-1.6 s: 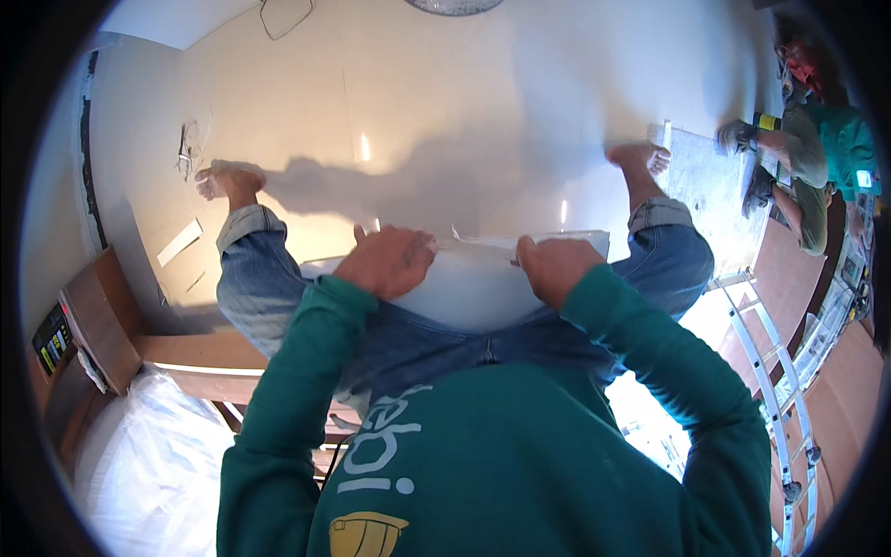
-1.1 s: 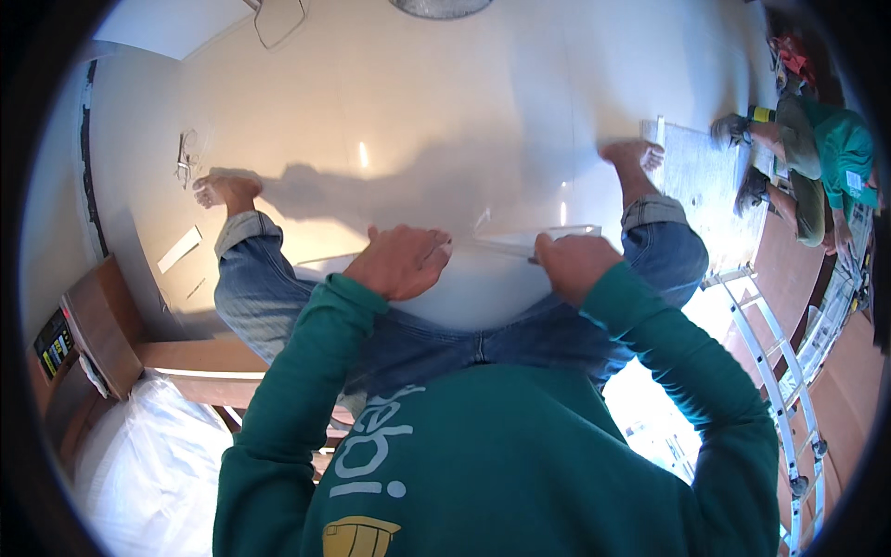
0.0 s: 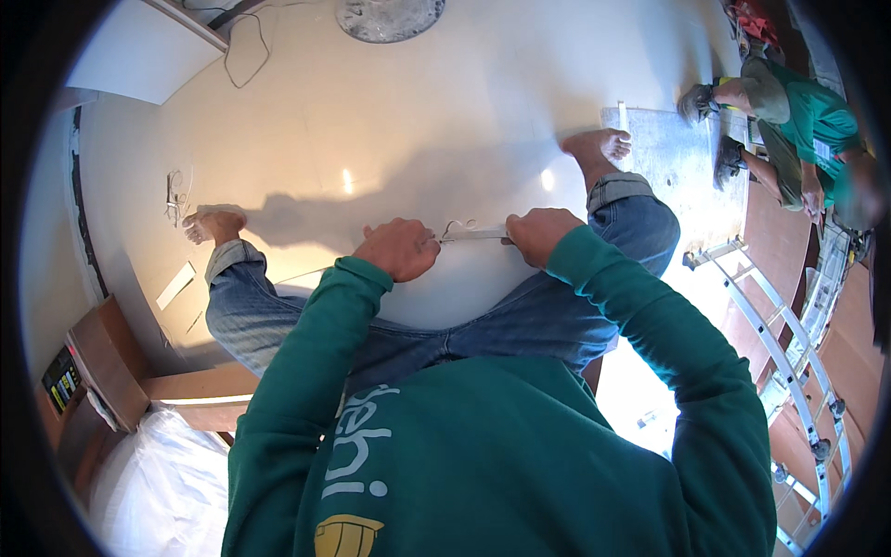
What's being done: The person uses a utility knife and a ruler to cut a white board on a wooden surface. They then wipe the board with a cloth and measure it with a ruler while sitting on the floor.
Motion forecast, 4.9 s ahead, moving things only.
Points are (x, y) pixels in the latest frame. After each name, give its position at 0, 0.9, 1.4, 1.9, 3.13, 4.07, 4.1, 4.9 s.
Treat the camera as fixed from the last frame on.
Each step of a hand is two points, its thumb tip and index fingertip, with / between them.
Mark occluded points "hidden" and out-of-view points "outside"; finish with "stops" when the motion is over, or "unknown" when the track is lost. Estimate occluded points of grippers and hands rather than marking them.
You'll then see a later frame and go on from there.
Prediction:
long flat metal ruler: (473, 234) (492, 233) (482, 237) (499, 232) (524, 220) (523, 162) (519, 159) (525, 137)
left hand: (432, 250)/(430, 239) (444, 249)/(450, 241) (436, 249)/(440, 242) (458, 250)/(457, 240) (491, 248)/(484, 226) (484, 182)/(483, 153) (484, 177)/(483, 148) (453, 261)/(456, 233)
right hand: (514, 242)/(525, 237) (544, 238)/(555, 233) (542, 235)/(548, 234) (557, 233)/(563, 229) (576, 222)/(583, 219) (580, 187)/(585, 187) (580, 184)/(585, 185) (573, 171)/(579, 173)

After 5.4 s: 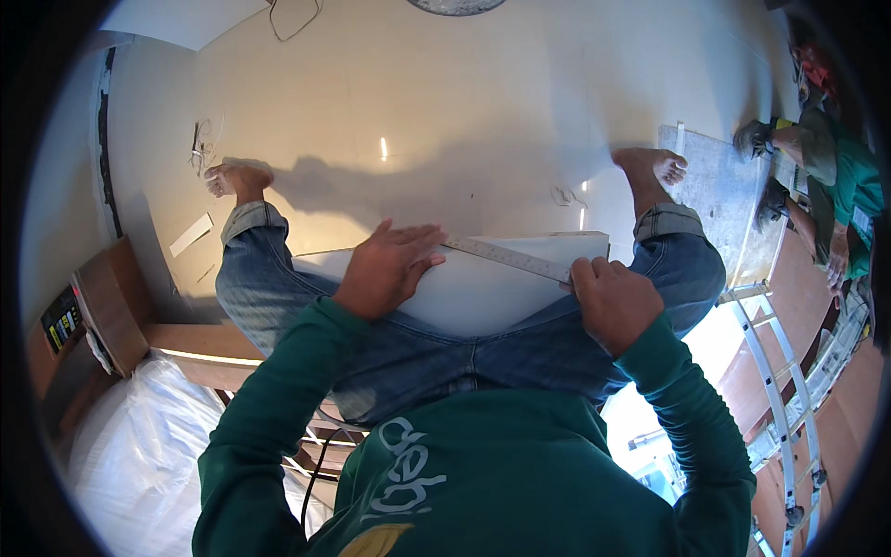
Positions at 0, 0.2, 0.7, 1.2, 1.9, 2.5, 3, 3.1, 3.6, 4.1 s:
long flat metal ruler: (504, 256) (500, 256) (488, 252) (508, 255) (534, 252) (551, 242) (562, 238) (566, 237) (632, 163) (624, 136)
left hand: (432, 260)/(440, 231) (431, 252)/(432, 238) (424, 245)/(420, 238) (454, 267)/(454, 241) (481, 247)/(478, 234) (504, 237)/(497, 231) (515, 229)/(503, 229) (519, 233)/(510, 229) (561, 266)/(557, 232) (589, 249)/(597, 227)
right hand: (574, 282)/(590, 278) (575, 287)/(589, 280) (575, 276)/(578, 269) (581, 278)/(585, 275) (601, 263)/(602, 260) (617, 257)/(618, 254) (620, 250)/(623, 247) (627, 253)/(628, 252) (672, 207)/(677, 214) (673, 199)/(676, 198)

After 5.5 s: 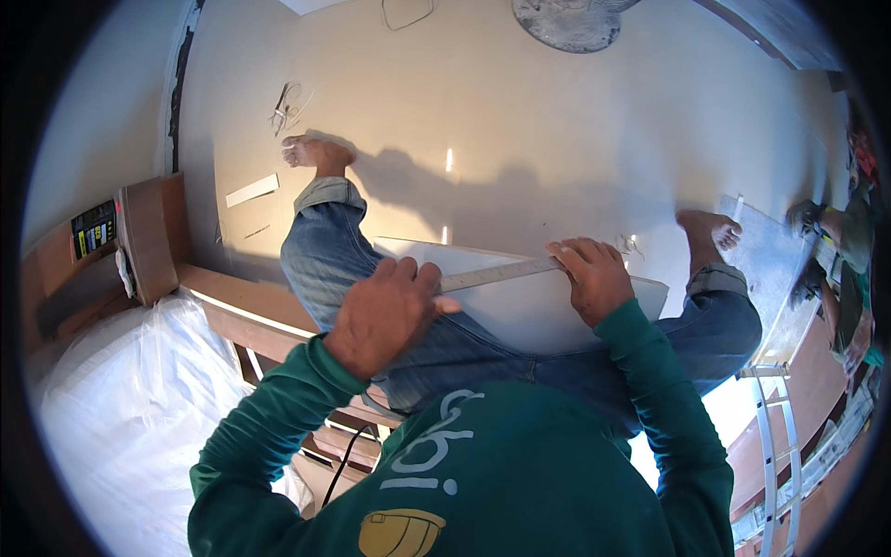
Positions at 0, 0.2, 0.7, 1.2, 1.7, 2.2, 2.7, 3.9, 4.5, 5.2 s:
long flat metal ruler: (498, 273) (494, 275) (485, 256) (475, 262) (472, 259) (464, 254) (450, 260) (439, 243) (434, 244) (420, 243)
left hand: (452, 302)/(423, 284) (457, 295)/(423, 282) (439, 255)/(412, 252) (430, 263)/(397, 266) (426, 258)/(400, 261) (419, 246)/(394, 258) (400, 250)/(381, 263) (393, 228)/(380, 244) (386, 232)/(374, 250) (370, 229)/(363, 247)
right hand: (568, 266)/(559, 246) (546, 285)/(556, 256) (513, 304)/(550, 267) (508, 313)/(541, 269) (505, 310)/(539, 268) (507, 312)/(529, 268) (495, 309)/(513, 259) (476, 296)/(502, 254) (477, 304)/(495, 257) (472, 302)/(483, 258)

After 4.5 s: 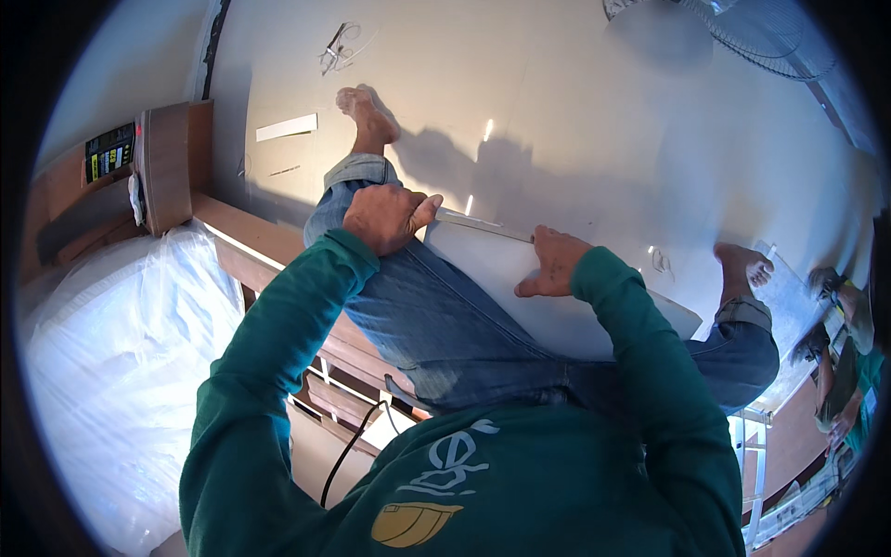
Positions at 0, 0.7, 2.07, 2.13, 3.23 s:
long flat metal ruler: (484, 226) (469, 222) (398, 117) (401, 106) (498, 200)
left hand: (438, 205)/(418, 219) (420, 197)/(406, 213) (364, 128)/(346, 151) (341, 119)/(329, 149) (424, 173)/(410, 184)
right hand: (516, 297)/(540, 251) (512, 293)/(529, 250) (505, 194)/(522, 166) (499, 194)/(511, 174) (593, 234)/(623, 188)

